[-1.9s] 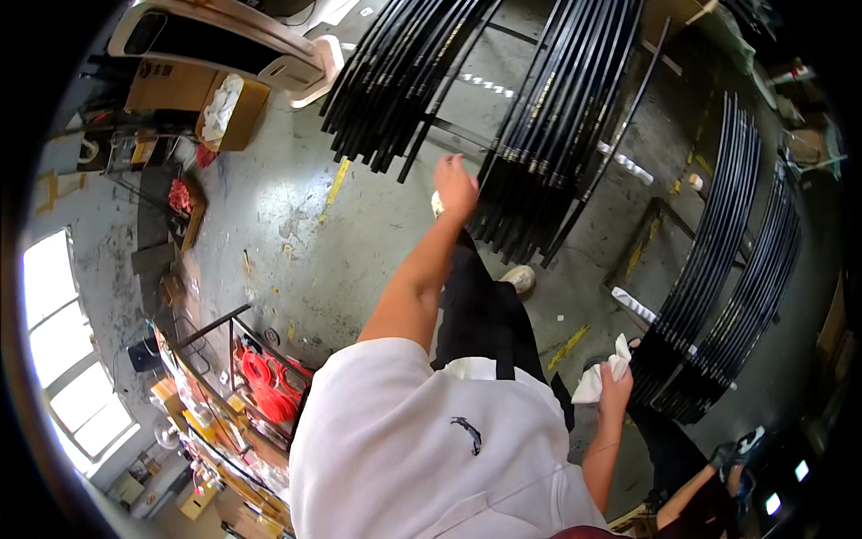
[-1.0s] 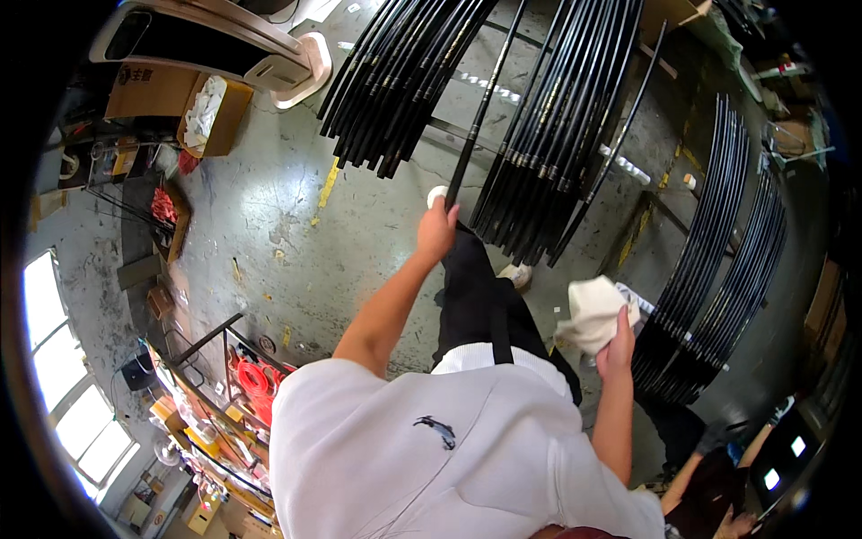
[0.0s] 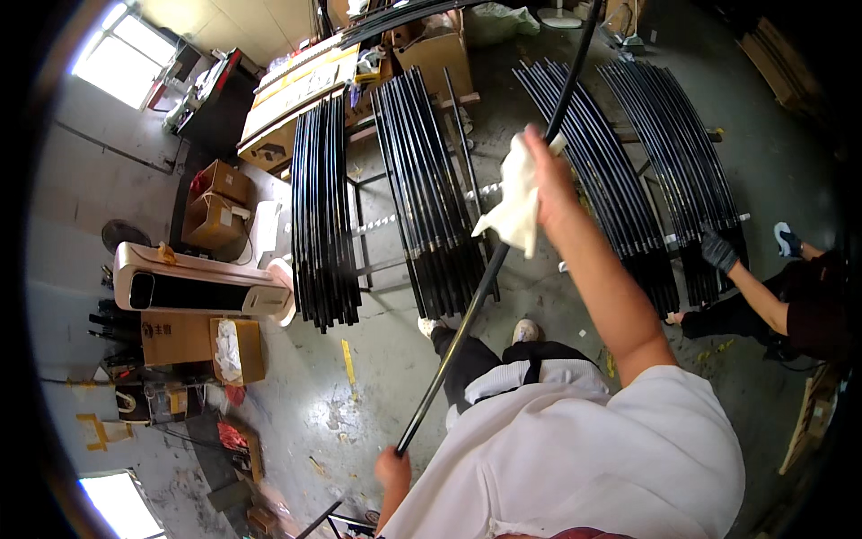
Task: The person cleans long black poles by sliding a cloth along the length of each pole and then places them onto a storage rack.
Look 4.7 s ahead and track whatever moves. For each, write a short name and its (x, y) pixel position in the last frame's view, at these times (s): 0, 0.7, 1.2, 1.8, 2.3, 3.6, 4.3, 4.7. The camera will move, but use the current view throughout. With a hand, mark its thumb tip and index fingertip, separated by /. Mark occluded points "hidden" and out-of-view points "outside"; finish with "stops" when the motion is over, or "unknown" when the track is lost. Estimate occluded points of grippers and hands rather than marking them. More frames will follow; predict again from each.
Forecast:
white wiping cloth: (516, 199) (563, 101) (467, 280) (469, 322) (545, 308) (543, 331) (539, 328) (519, 327)
long black pole: (506, 243) (509, 246) (485, 194) (369, 220) (360, 228) hidden hidden hidden
left hand: (406, 453)/(398, 454) (410, 474)/(400, 478) (491, 351)/(474, 343) (451, 288)/(453, 278) (399, 289)/(385, 285) (357, 294)/(352, 290) (367, 293)/(366, 291) (381, 295)/(376, 303)
right hand: (529, 127)/(516, 149) outside (440, 253)/(448, 243) (450, 338)/(450, 320) (534, 318)/(540, 311) (531, 332)/(540, 325) (528, 326)/(539, 323) (522, 293)/(520, 303)

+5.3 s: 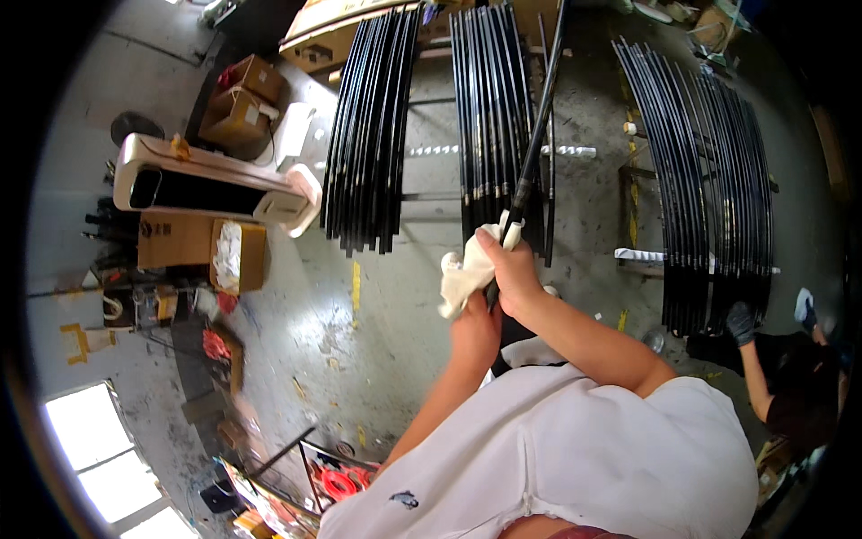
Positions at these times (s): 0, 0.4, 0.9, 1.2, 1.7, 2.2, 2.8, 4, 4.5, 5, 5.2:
white wiping cloth: (467, 271) (528, 217) (701, 108) (718, 115) (553, 298) (549, 309) (618, 324) (574, 316) (574, 312) (573, 310) (550, 252)
long black pole: (537, 135) (565, 159) (606, 253) (617, 231) (596, 140) (464, 123) (471, 133) hidden hidden hidden hidden
long black pole: hidden hidden hidden hidden hidden hidden hidden (400, 152) (401, 149) (409, 150) (450, 150)
left hand: (497, 301)/(484, 295) (461, 384)/(446, 392) (386, 470)/(377, 474) (399, 444)/(385, 446) (563, 314)/(556, 298) (566, 263)/(568, 261) (484, 237)/(471, 226) (396, 229)/(390, 222) (396, 222)/(394, 220) (417, 239)/(408, 244) (459, 267)/(450, 262)
right hand: (478, 235)/(480, 235) (535, 165)/(530, 181) (724, 60)/(715, 70) (738, 64)/(724, 65) (545, 273)/(556, 266) (533, 322)/(537, 311) (608, 320)/(611, 313) (565, 311)/(572, 308) (565, 309)/(573, 304) (588, 280)/(577, 284) (582, 228)/(559, 226)

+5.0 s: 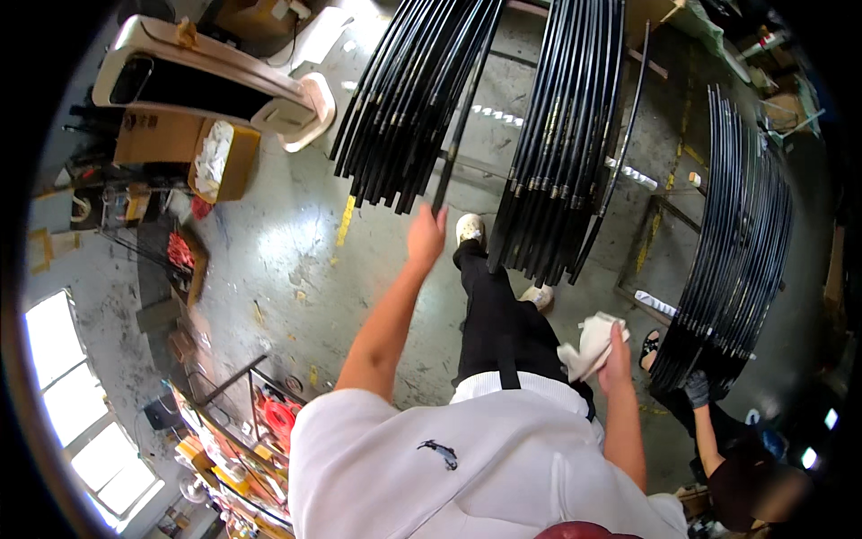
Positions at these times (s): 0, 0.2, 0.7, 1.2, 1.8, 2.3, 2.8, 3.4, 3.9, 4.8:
white wiping cloth: (591, 345) (601, 292) (580, 321) (769, 268) (783, 286) (826, 311) (640, 332) (597, 352) (632, 379) (624, 382)
long black pole: (466, 105) (535, 135) (682, 202) (666, 304) (665, 286) (708, 275) (703, 171) (605, 132) (586, 131) (544, 118)
left hand: (445, 211)/(432, 214) (502, 277)/(490, 265) (550, 360)/(536, 349) (366, 409)/(357, 412) (358, 399)/(346, 403) (443, 378)/(421, 375) (625, 374)/(624, 351) (679, 285)/(672, 279) (553, 257)/(545, 238) (537, 225)/(525, 201)
right hand: (617, 324)/(603, 319) (643, 283)/(618, 267) (610, 283)/(598, 278) (816, 254)/(801, 247) (830, 263)/(817, 257) unknown

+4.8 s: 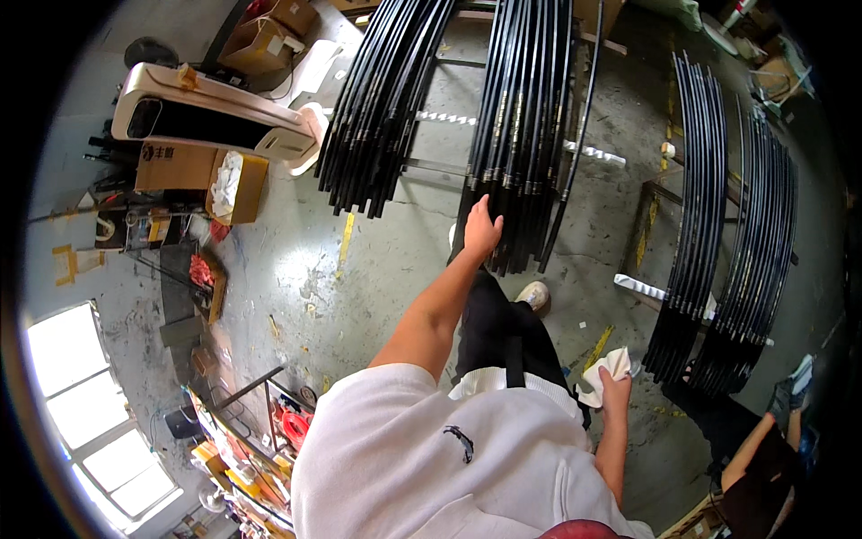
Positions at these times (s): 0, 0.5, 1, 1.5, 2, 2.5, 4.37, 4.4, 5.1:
white wiping cloth: (605, 375) (591, 353) (595, 353) (580, 350) (578, 337) (456, 254) (535, 324) (535, 319) (594, 335)
long black pole: hidden hidden hidden (407, 107) (411, 107) (543, 124) (528, 140) (527, 138) (494, 115)
left hand: (499, 217)/(485, 196) (491, 228)/(479, 207) (472, 215)/(466, 198) (385, 192)/(376, 185) (401, 181)/(391, 183) (483, 297)/(468, 280) (545, 340)/(544, 299) (552, 343)/(555, 298) (508, 208)/(494, 191)
right hand: (601, 368)/(612, 362) (586, 346)/(596, 339) (592, 347)/(603, 341) (573, 345)/(587, 339) (586, 321)/(594, 315) (467, 250)/(466, 246) (519, 308)/(530, 282) (514, 309)/(528, 285) (581, 341)/(588, 330)

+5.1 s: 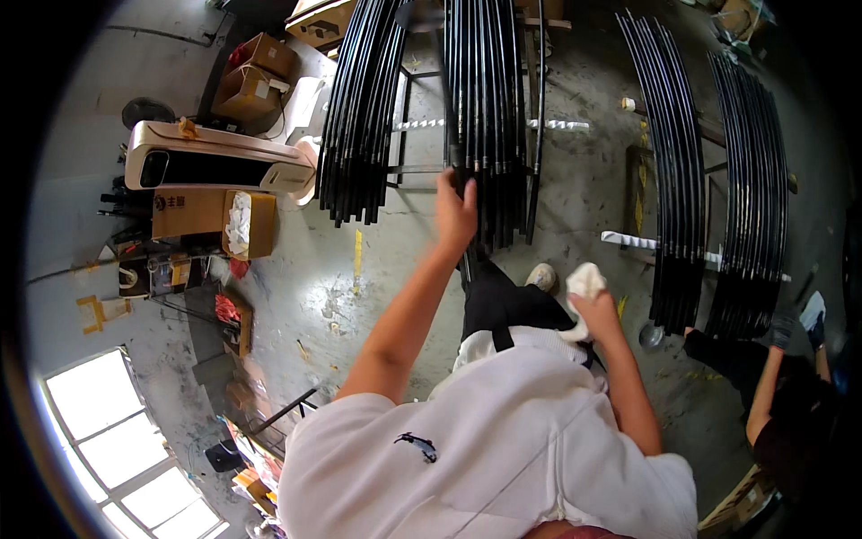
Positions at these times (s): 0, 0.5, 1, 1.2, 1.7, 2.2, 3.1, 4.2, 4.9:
white wiping cloth: (585, 290) (618, 337) (595, 311) (587, 292) (555, 283) (559, 285) (414, 226) (731, 57) (478, 275)
long black pole: (448, 108) (471, 125) hidden hidden hidden hidden hidden hidden hidden
long black pole: hidden hidden hidden hidden (387, 130) (388, 134) (466, 89) (603, 208) (513, 129)
left hand: (471, 182)/(457, 170) (491, 195)/(478, 182) (470, 196)/(455, 182) (459, 198)/(450, 187) (381, 194)/(377, 189) (378, 194)/(377, 195) (446, 269)/(437, 253) (385, 410)/(374, 420) (520, 303)/(512, 308)
right hand: (570, 296)/(579, 287) (609, 336)/(620, 323) (589, 310)/(597, 301) (578, 296)/(586, 285) (547, 282)/(556, 275) (551, 283)/(562, 274) (416, 202)/(423, 198) unknown

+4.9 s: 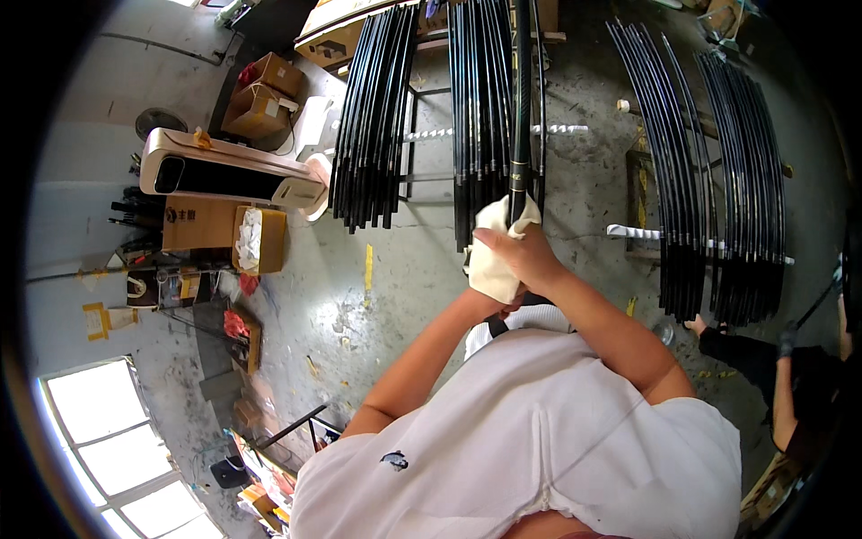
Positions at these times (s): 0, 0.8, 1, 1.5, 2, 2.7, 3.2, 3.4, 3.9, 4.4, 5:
white wiping cloth: (497, 251) (607, 289) (624, 313) (623, 329) (623, 310) (596, 284) (578, 263) (576, 261) (451, 216) (539, 122) (459, 269)
long black pole: (521, 121) (458, 111) (495, 123) (494, 123) (486, 131) hidden hidden hidden hidden hidden hidden
long black pole: hidden hidden hidden hidden hidden (402, 140) (404, 140) (400, 139) (496, 134) (540, 151) (510, 145)
left hand: (537, 280)/(529, 289) (481, 166)/(465, 158) (508, 179)/(497, 169) (506, 180)/(494, 161) (511, 183)/(504, 161) (411, 202)/(403, 195) (398, 197)/(395, 197) (404, 199)/(395, 201) (475, 257)/(460, 233) (478, 303)/(465, 293) (475, 293)/(482, 290)
right hand: (487, 227)/(496, 217) (594, 295)/(598, 291) (616, 313)/(620, 307) (617, 328)/(622, 321) (617, 308)/(625, 300) (591, 280)/(600, 275) (575, 258)/(586, 254) (575, 252)/(583, 252) (467, 227)/(463, 228) (551, 56)/(531, 72) (445, 246)/(455, 234)

